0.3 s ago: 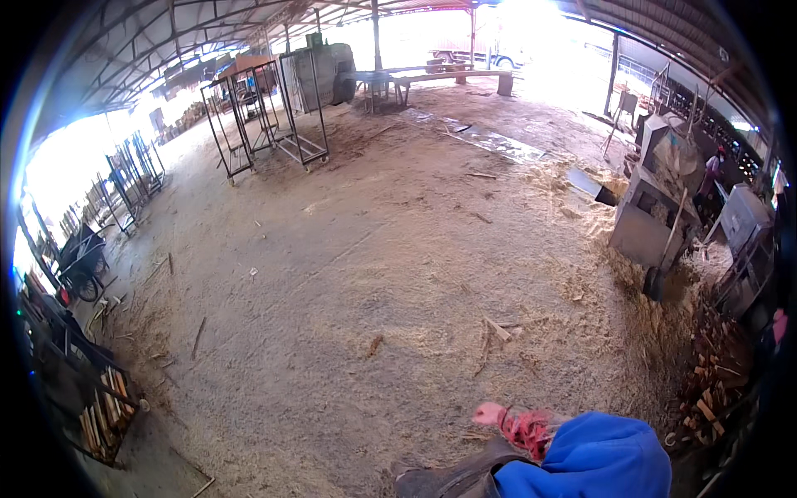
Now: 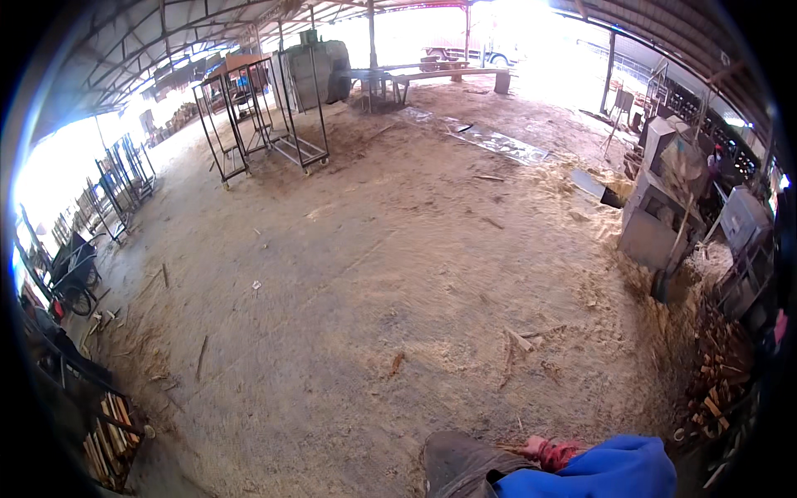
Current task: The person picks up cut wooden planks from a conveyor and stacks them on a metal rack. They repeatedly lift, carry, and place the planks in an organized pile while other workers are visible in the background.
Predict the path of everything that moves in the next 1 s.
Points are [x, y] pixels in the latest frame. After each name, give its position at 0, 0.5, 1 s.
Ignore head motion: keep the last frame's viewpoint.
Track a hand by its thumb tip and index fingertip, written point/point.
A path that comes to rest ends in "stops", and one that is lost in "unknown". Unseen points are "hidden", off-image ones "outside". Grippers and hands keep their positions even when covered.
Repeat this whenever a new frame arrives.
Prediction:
left hand: outside [344, 481]/[350, 483] [305, 410]/[308, 421]
right hand: [515, 452]/[523, 454] [422, 361]/[427, 365] [367, 311]/[372, 315]

